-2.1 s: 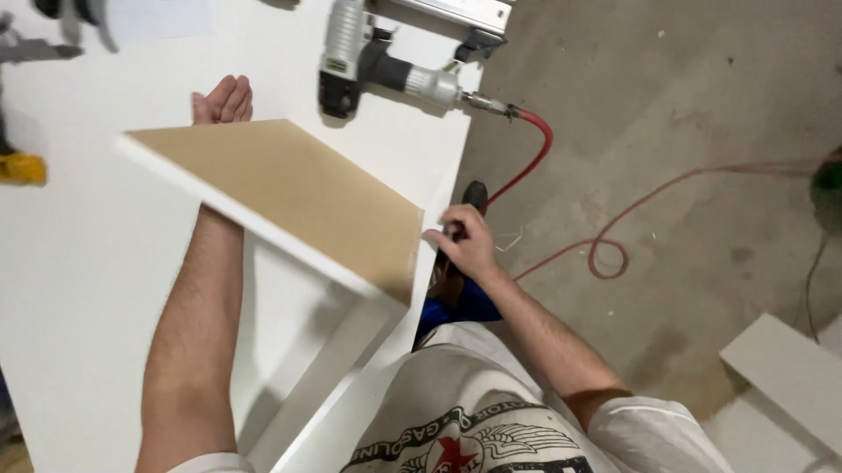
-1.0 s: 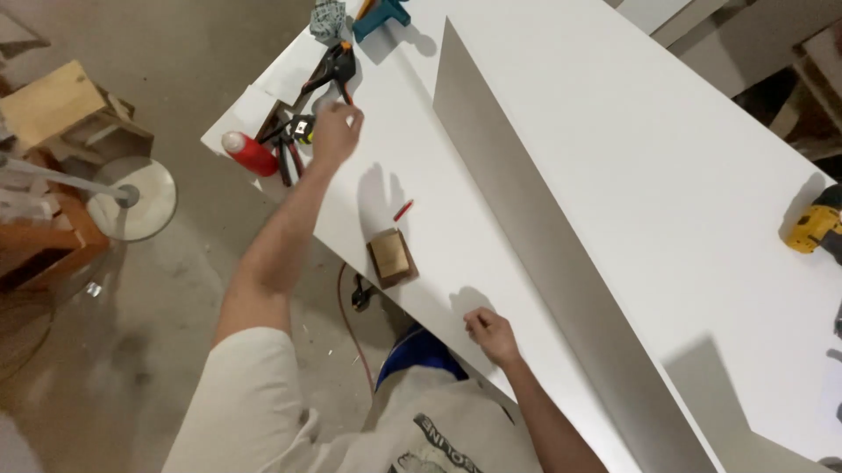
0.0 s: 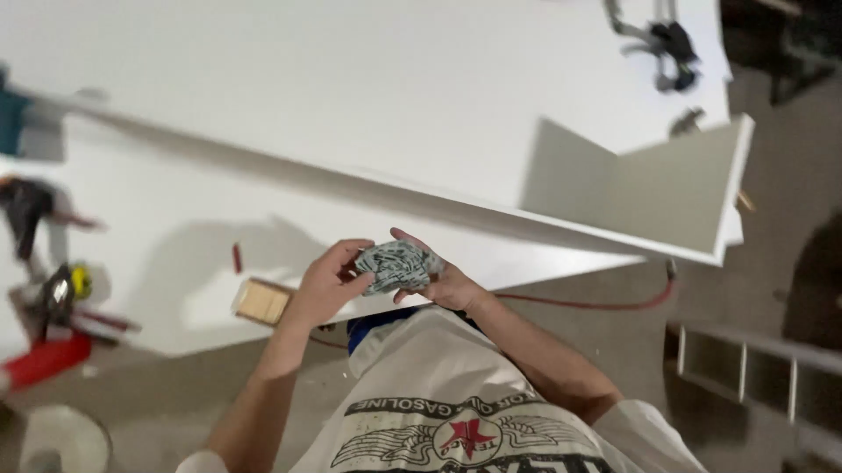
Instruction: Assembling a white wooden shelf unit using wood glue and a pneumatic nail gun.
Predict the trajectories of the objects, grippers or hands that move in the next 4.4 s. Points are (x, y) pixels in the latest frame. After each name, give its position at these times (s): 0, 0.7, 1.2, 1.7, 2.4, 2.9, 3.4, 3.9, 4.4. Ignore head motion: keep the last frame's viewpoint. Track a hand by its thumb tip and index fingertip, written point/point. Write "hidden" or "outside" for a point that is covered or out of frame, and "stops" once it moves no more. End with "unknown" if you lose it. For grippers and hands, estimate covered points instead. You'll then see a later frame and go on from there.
patterned grey cloth rag: (393, 267) (639, 303) (586, 248) (671, 277) (442, 266) (162, 315) hidden hidden hidden
left hand: (369, 277)/(364, 245) (713, 263)/(724, 260) (711, 233)/(711, 223) (713, 235)/(719, 223) (447, 274)/(433, 260) (167, 318)/(137, 321) (366, 206)/(369, 194) (660, 135)/(656, 136) (741, 95)/(733, 107)
right hand: (415, 297)/(403, 238) (614, 299)/(623, 292) (591, 254)/(585, 247) (678, 280)/(673, 269) (508, 283)/(499, 270) (482, 284)/(472, 279) (545, 283)/(530, 279) (609, 294)/(593, 295) (590, 259)/(601, 255)

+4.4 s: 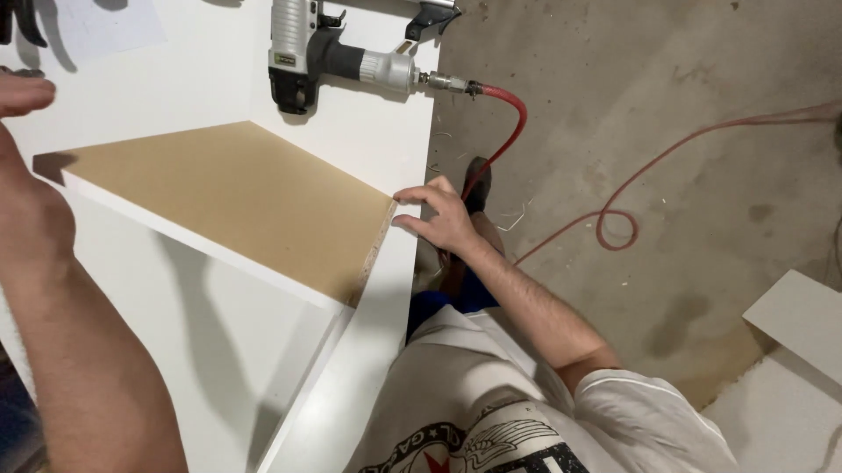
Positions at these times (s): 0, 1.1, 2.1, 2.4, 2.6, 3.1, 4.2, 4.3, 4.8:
left hand: (15, 119)/(60, 95) (180, 106)/(258, 104) (192, 104)/(260, 101) (190, 104)/(260, 100) (192, 104)/(263, 99) (199, 102)/(266, 96) (105, 249)/(82, 208) (39, 184)/(11, 148) (189, 92)/(242, 86)
right hand: (396, 222)/(398, 197) (397, 211)/(402, 194) (396, 222)/(392, 211) (396, 222)/(390, 216) (397, 222)/(393, 216) (397, 222)/(396, 205) (397, 219)/(409, 187) (401, 217)/(412, 185) (374, 79)/(365, 58)

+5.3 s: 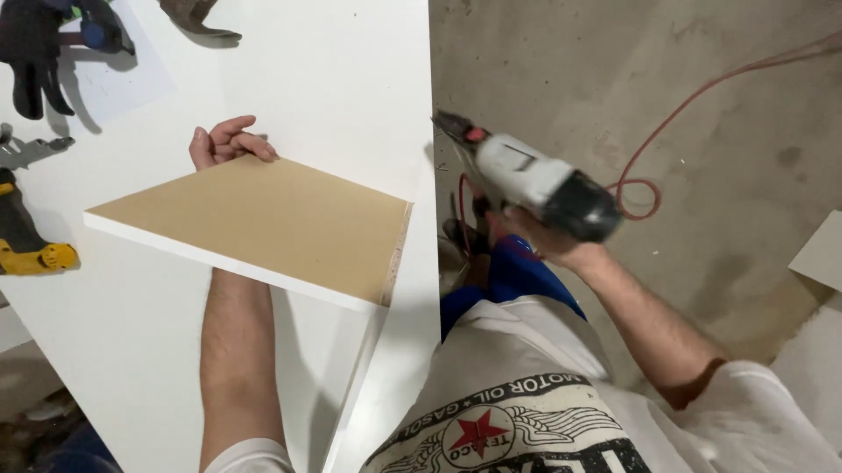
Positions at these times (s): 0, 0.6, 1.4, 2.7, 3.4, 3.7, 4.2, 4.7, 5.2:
silver pneumatic nail gun: (526, 177) (486, 261) (477, 256) (475, 260) (471, 260) (465, 263) (492, 278) (481, 302) (481, 302)
left hand: (200, 133)/(252, 125) (236, 89)/(279, 108) (243, 93)/(284, 111) (246, 97)/(286, 112) (250, 102)/(289, 112) (239, 104)/(283, 111) (242, 98)/(284, 113) (216, 107)/(264, 114) (208, 107)/(260, 115)
right hand: (533, 191)/(529, 202) (495, 269)/(465, 272) (482, 266)/(454, 269) (481, 271)/(452, 270) (475, 269)/(448, 271) (470, 269)/(443, 275) (497, 284)/(467, 282) (485, 309)/(469, 335) (481, 310)/(459, 325)

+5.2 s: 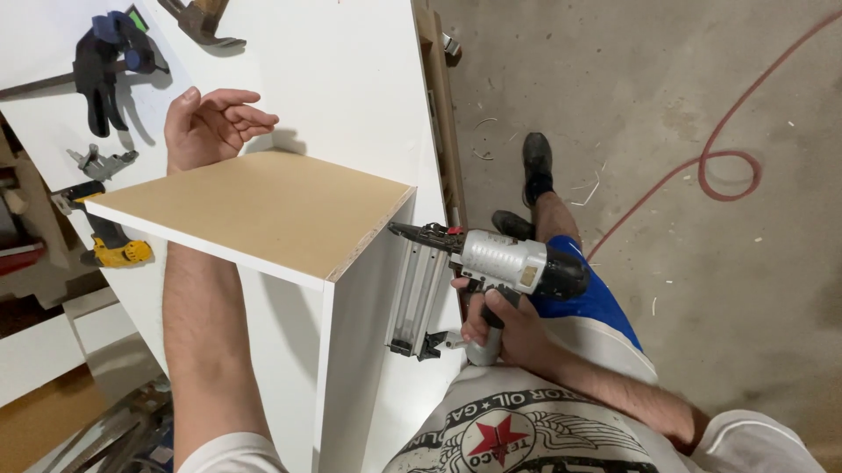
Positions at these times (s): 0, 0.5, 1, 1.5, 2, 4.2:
silver pneumatic nail gun: (470, 277) (468, 276) (467, 277) (466, 278) (468, 277) (521, 368)
left hand: (200, 92)/(256, 98) (203, 93)/(257, 97) (192, 94)/(253, 94) (190, 93)/(252, 92) (191, 94)/(251, 92) outside
right hand: (486, 290)/(466, 308) (480, 289)/(451, 283) (482, 279)/(468, 329) (487, 277)/(461, 324) (484, 287)/(449, 284) (567, 377)/(563, 368)

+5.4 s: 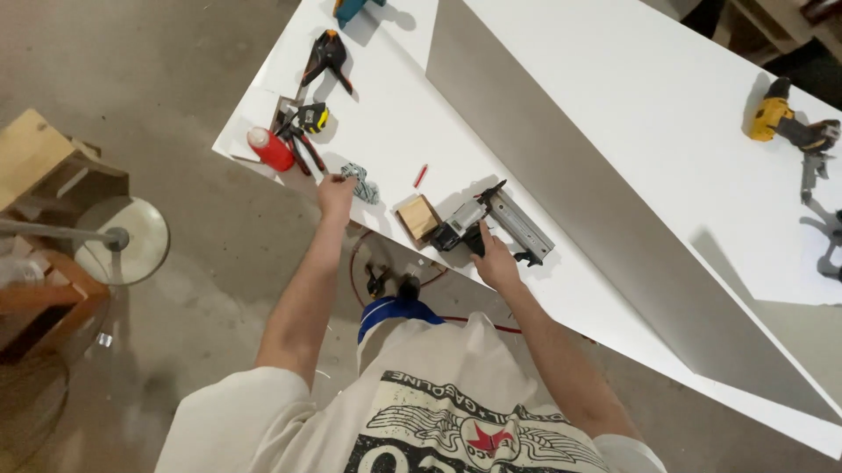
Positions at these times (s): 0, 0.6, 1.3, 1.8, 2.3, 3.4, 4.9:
patterned grey cloth rag: (359, 183) (563, 304) (699, 460) (684, 463) (665, 387) (717, 411) (617, 350)
left hand: (355, 179)/(347, 181) (563, 301)/(564, 279) (694, 433)/(703, 432) (748, 457)/(749, 453) outside outside (628, 372)/(615, 345)
right hand: (474, 257)/(484, 221) (561, 311)/(567, 307) outside/(707, 463) (678, 472)/(699, 460) (675, 393)/(666, 390) (730, 424)/(734, 417) (622, 365)/(629, 361)

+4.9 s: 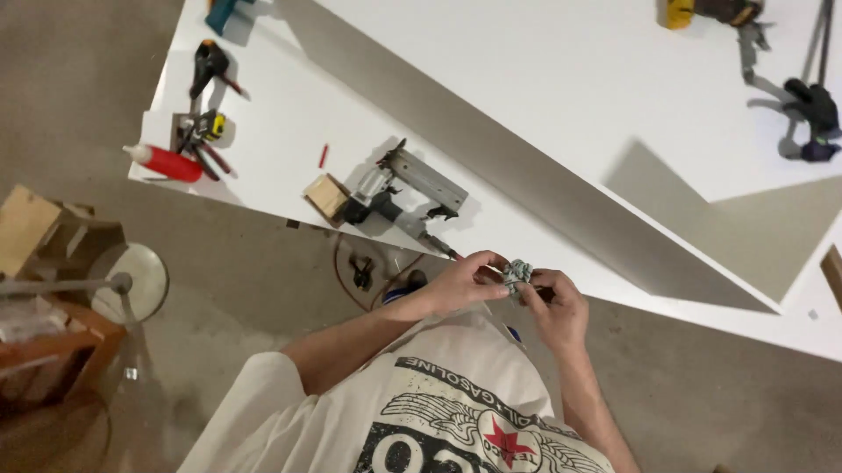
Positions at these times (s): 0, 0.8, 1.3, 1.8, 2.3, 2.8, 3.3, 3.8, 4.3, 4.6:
patterned grey cloth rag: (517, 275) (253, 194) (245, 168) stops
silver pneumatic nail gun: (397, 194) (397, 194) (397, 194) (397, 194) (402, 203) (538, 353) (759, 384) (774, 278) (785, 289) (782, 320)
wooden sanding block with sandpaper: (328, 198) (328, 198) (328, 198) (325, 199) (345, 207) (349, 195) (405, 231) (438, 262) (402, 283) (348, 319)
left hand: (513, 291)/(509, 269) (256, 204)/(240, 191) (291, 178)/(294, 152) (321, 187)/(316, 183) (327, 218)/(350, 195) (343, 212)/(348, 183) (409, 250)/(398, 217) (446, 280)/(428, 249) (411, 300)/(391, 272) (360, 336)/(336, 312)
right hand: (518, 287)/(525, 281) (420, 250)/(418, 250) (354, 159)/(311, 164) (353, 215)/(359, 215) (397, 235)/(407, 214) (502, 357)/(518, 356) (714, 371)/(724, 372) (733, 293)/(753, 288) (739, 294)/(765, 275) (695, 330)/(694, 334)

